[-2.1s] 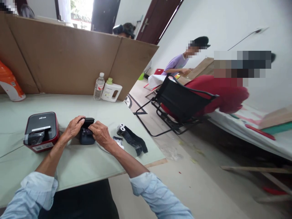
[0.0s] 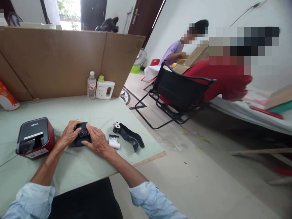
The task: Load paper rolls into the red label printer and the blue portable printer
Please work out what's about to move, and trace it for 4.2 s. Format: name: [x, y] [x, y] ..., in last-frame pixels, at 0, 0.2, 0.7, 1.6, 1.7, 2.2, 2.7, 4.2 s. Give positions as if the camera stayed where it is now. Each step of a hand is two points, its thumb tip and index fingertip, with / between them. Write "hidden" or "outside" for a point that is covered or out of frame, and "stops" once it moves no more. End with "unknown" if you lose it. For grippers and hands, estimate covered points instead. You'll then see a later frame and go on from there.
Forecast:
left hand: [79, 128]/[82, 124] [82, 129]/[82, 123] [83, 127]/[81, 121] [81, 126]/[81, 122] [81, 126]/[81, 122] [81, 128]/[81, 123] [76, 129]/[80, 124] [76, 146]/[70, 127]
right hand: [83, 142]/[84, 125] [82, 141]/[86, 125] [80, 141]/[87, 125] [79, 144]/[86, 124] [78, 144]/[86, 124] [80, 145]/[85, 125] [82, 144]/[86, 123] [83, 151]/[89, 126]

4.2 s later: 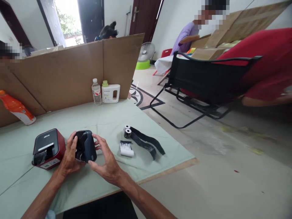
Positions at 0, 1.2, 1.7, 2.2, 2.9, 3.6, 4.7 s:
blue portable printer: [85, 146] [88, 152] [89, 158] [90, 163] [91, 165] [91, 166] [89, 170]
left hand: [85, 155]/[77, 138] [79, 156]/[90, 155] [76, 162]/[85, 163] [78, 165]/[77, 143] [85, 176]/[84, 151] [87, 179]/[83, 152] [85, 185]/[82, 157]
right hand: [92, 161]/[94, 135] [93, 160]/[98, 141] [93, 169]/[101, 149] [96, 174]/[103, 156] [97, 176]/[102, 158] [96, 177]/[101, 157] [94, 180]/[98, 158]

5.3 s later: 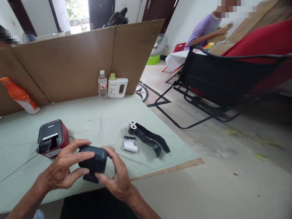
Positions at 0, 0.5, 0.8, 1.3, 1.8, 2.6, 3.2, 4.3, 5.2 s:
blue portable printer: [93, 162] [93, 163] [93, 163] [92, 162] [93, 160] [96, 152] [93, 165] hidden [111, 114]
left hand: [85, 166]/[94, 155] [84, 167]/[100, 159] [83, 167]/[100, 160] [83, 165]/[98, 160] [86, 164]/[95, 149] [93, 164]/[93, 135] [86, 177]/[94, 151] unknown
right hand: [99, 171]/[102, 149] [97, 173]/[101, 150] [97, 172]/[101, 150] [96, 172]/[101, 149] [97, 170]/[101, 147] [101, 147]/[100, 138] [101, 151]/[94, 153] [102, 161]/[99, 161] [101, 160]/[98, 161]

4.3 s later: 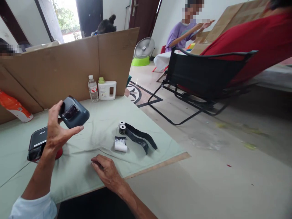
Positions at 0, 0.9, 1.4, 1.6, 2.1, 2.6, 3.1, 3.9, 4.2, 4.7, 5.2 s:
red label printer: [41, 144] [41, 144] [41, 144] [41, 144] [41, 144] [41, 144] [41, 144] [41, 144] [41, 144] [44, 150] [71, 146]
white paper roll: [120, 145] [120, 145] [120, 145] [120, 145] [119, 143] [117, 143] [115, 142] [109, 135] [109, 140] stops
right hand: [94, 164]/[90, 164] [93, 163]/[90, 164] [93, 162]/[90, 163] [98, 162]/[94, 162] [125, 151]/[121, 145] [124, 151]/[120, 145] [124, 149]/[120, 144] [127, 142]/[123, 137] [104, 158]/[101, 157] [54, 162]/[54, 142] [77, 160]/[79, 141]

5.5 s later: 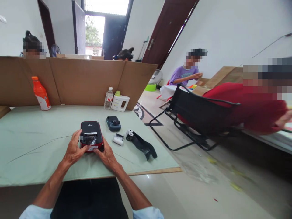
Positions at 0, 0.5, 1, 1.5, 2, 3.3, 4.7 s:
left hand: [88, 145]/[83, 131] [89, 131]/[90, 133] [84, 143]/[87, 132] [83, 143]/[86, 135] [84, 144]/[85, 134] [83, 145]/[83, 139] [81, 124]/[84, 119]
right hand: [94, 149]/[99, 134] [95, 147]/[99, 134] [92, 145]/[95, 131] [92, 145]/[93, 134] [93, 146]/[93, 135] [94, 142]/[91, 134] [94, 141]/[90, 139]

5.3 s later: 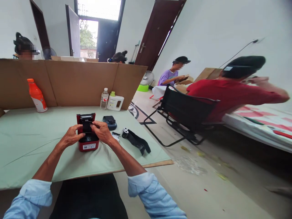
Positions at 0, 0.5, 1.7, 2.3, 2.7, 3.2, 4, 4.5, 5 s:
paper roll with black trailing strip: [125, 134] [125, 134] [125, 134] [127, 133] [128, 133] [128, 131] [124, 136] [105, 148] [88, 130]
paper roll with black trailing strip: [87, 127] [86, 127] [130, 116] [129, 127] [128, 131] stops
left hand: [83, 134]/[86, 128] [85, 130]/[86, 132] [131, 116]/[131, 118] [127, 133]/[130, 127] [129, 139]/[135, 131] [129, 134]/[131, 129] [128, 138]/[132, 137] [107, 149]/[111, 149] [83, 131]/[88, 129]
right hand: [91, 125]/[91, 130] [89, 127]/[88, 127] [150, 124]/[149, 126] [148, 137]/[148, 141] [151, 144]/[150, 147] [151, 144]/[146, 142] [136, 155]/[140, 143] [113, 155]/[109, 148] [93, 132]/[88, 131]

